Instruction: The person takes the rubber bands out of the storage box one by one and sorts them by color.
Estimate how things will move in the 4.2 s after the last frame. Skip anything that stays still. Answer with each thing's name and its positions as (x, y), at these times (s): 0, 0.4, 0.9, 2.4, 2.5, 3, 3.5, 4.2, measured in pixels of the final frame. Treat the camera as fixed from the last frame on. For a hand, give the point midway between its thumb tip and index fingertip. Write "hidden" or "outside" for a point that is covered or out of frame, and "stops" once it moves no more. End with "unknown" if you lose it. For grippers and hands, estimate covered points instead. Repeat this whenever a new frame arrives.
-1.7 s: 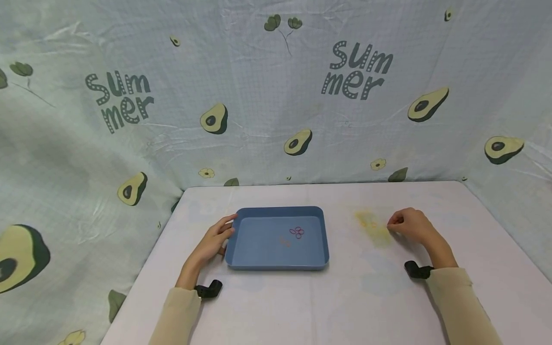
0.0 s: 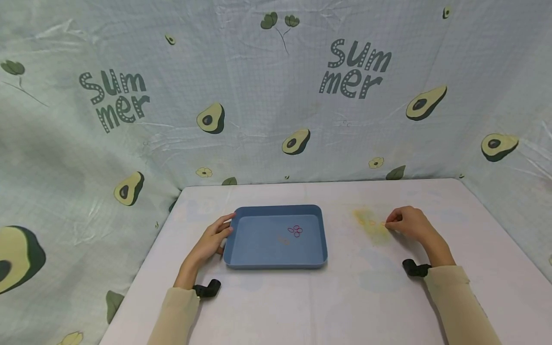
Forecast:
right hand: (382, 226) (383, 226) (384, 223) (376, 217) (375, 217) (364, 216) (344, 215) (314, 216)

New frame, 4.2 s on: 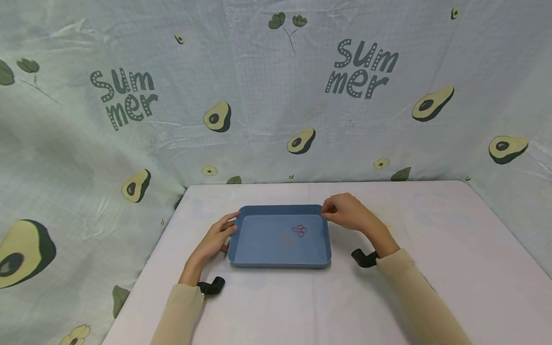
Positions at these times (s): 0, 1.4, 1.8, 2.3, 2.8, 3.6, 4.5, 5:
small yellow-orange rubber band: (290, 241) (290, 241) (290, 241) (290, 242) (289, 242) (290, 243) (300, 231) (332, 220)
right hand: (318, 216) (286, 240) (286, 242) (286, 243) (284, 243) (287, 243) (299, 229) (330, 220)

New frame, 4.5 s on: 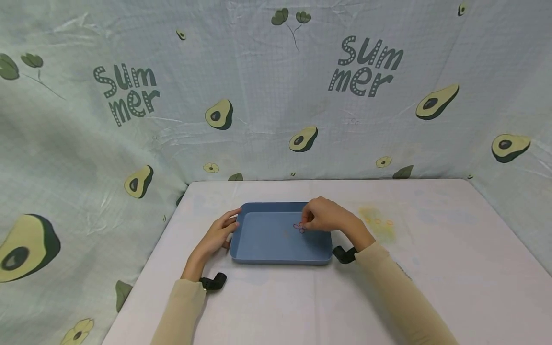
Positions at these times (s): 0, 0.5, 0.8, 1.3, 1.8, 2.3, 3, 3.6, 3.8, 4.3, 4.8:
small yellow-orange rubber band: (302, 229) (334, 218) (357, 216) (381, 217) (393, 218) (398, 222) (405, 226) stops
right hand: (301, 227) (332, 218) (354, 216) (377, 218) (388, 219) (395, 222) (403, 226) stops

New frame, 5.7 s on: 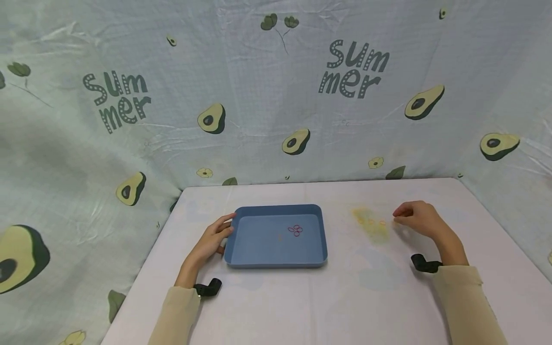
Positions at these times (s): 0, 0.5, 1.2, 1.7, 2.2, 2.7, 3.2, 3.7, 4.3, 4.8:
right hand: (390, 218) (383, 214) (368, 213) (360, 213) (347, 211) (331, 209) (316, 208) (296, 212) (276, 226) (276, 232)

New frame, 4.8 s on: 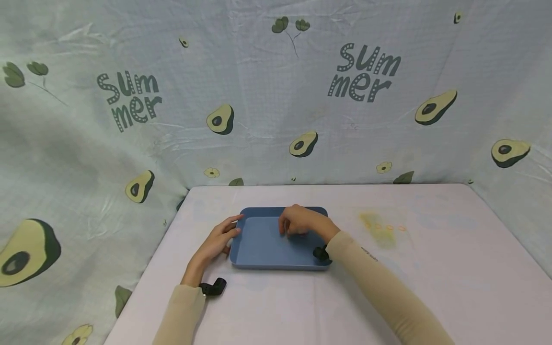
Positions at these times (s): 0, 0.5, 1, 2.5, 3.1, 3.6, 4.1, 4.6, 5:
small yellow-orange rubber band: (284, 240) (284, 240) (284, 240) (285, 236) (288, 231) (294, 230) (304, 227) (319, 222) (341, 218)
right hand: (281, 235) (281, 237) (281, 239) (283, 233) (286, 228) (292, 230) (302, 226) (319, 222) (340, 218)

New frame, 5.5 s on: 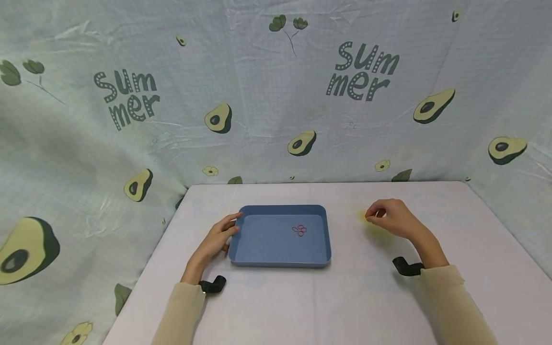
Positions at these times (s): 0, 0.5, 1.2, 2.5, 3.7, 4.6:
small yellow-orange rubber band: (365, 219) (384, 220) (402, 222) (416, 233) stops
right hand: (364, 219) (381, 218) (399, 221) (414, 232) (417, 225) (407, 215)

